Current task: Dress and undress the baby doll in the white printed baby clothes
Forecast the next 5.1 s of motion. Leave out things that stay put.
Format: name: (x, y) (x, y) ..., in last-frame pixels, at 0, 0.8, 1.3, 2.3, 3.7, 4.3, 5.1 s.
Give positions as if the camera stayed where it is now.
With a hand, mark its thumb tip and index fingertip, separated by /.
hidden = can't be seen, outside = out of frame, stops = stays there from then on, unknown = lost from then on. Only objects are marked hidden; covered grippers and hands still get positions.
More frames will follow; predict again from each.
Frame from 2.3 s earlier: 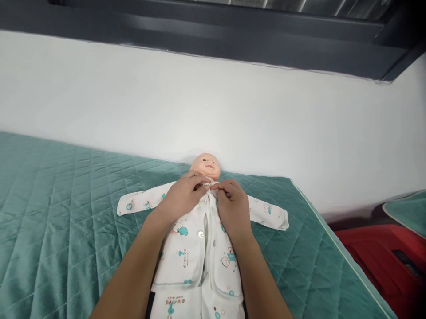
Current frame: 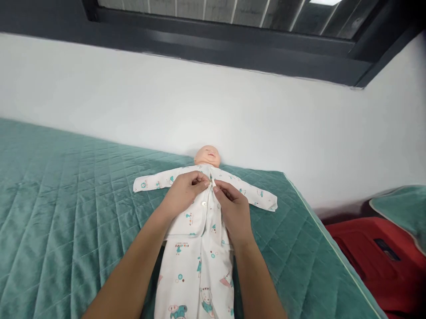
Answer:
left hand: (210, 182)/(211, 187) (209, 182)/(210, 178) (201, 184)/(211, 176) (208, 177)/(212, 167) (193, 185)/(206, 180) (204, 208)/(204, 210) (205, 208)/(204, 209)
right hand: (217, 187)/(213, 183) (206, 192)/(208, 183) (207, 190)/(209, 181) (213, 180)/(205, 172) (213, 191)/(211, 191) (207, 213)/(213, 216) (210, 208)/(212, 211)

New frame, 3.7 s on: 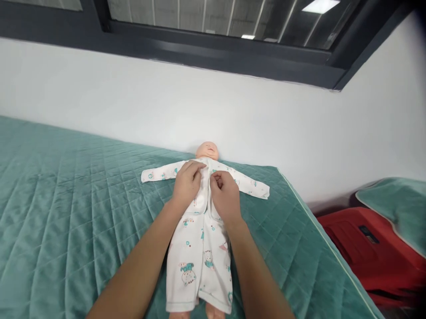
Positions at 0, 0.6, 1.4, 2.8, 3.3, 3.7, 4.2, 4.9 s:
left hand: (197, 172)/(207, 169) (206, 190)/(207, 193) (208, 190)/(206, 192) (207, 190)/(204, 192) (205, 189)/(206, 189) (205, 189)/(205, 188) (204, 192)/(210, 183) (202, 186)/(204, 183)
right hand: (214, 177)/(212, 177) (209, 196)/(214, 199) (212, 190)/(214, 194) (205, 195)/(208, 190) (205, 196)/(207, 189) (205, 197)/(207, 191) (205, 197)/(206, 189) (219, 189)/(212, 186)

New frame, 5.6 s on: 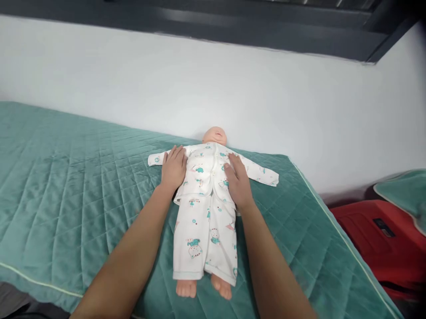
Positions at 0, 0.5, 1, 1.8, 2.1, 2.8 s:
white printed baby shirt: (211, 170) (213, 171) (212, 171) (212, 182) stops
left hand: (186, 156)/(188, 148) (155, 164)/(153, 151) (148, 165)/(151, 151) (153, 203)/(154, 189) (175, 281)/(175, 269) (167, 291)/(170, 274)
right hand: (227, 165)/(228, 153) (266, 184)/(275, 175) (266, 185)/(274, 175) (258, 218)/(268, 198) (217, 306)/(218, 273) (206, 304)/(201, 284)

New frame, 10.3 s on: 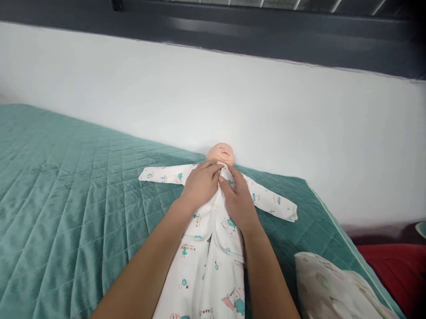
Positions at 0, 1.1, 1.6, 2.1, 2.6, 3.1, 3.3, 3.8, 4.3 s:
white printed baby shirt: (217, 200) (218, 201) (217, 201) (216, 201) (213, 208) stops
left hand: (217, 170)/(226, 166) (220, 181)/(225, 184) (221, 184)/(224, 185) (225, 179)/(214, 187) (219, 199)/(215, 209) (213, 212)/(218, 208) (213, 209)/(219, 206) (216, 210)/(214, 208) (212, 204)/(210, 208)
right hand: (222, 177)/(225, 165) (225, 185)/(228, 179) (223, 183)/(228, 178) (226, 186)/(229, 174) (218, 200)/(227, 169) (216, 209)/(230, 180) (216, 206)/(228, 178) (218, 209)/(226, 181) (221, 208)/(224, 183)

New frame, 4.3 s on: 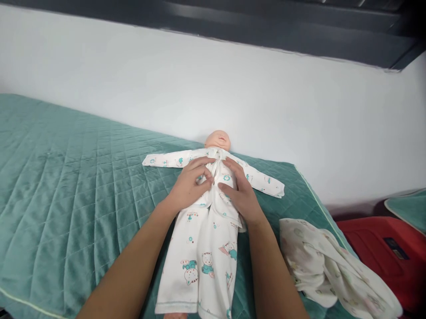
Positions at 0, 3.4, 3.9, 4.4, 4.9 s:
white printed baby shirt: (214, 181) (182, 175) (181, 175) (194, 165) (194, 157)
right hand: (220, 183)/(222, 162) (240, 171)/(240, 169) (239, 171)/(239, 168) (237, 167)/(239, 163) (243, 175)/(237, 164)

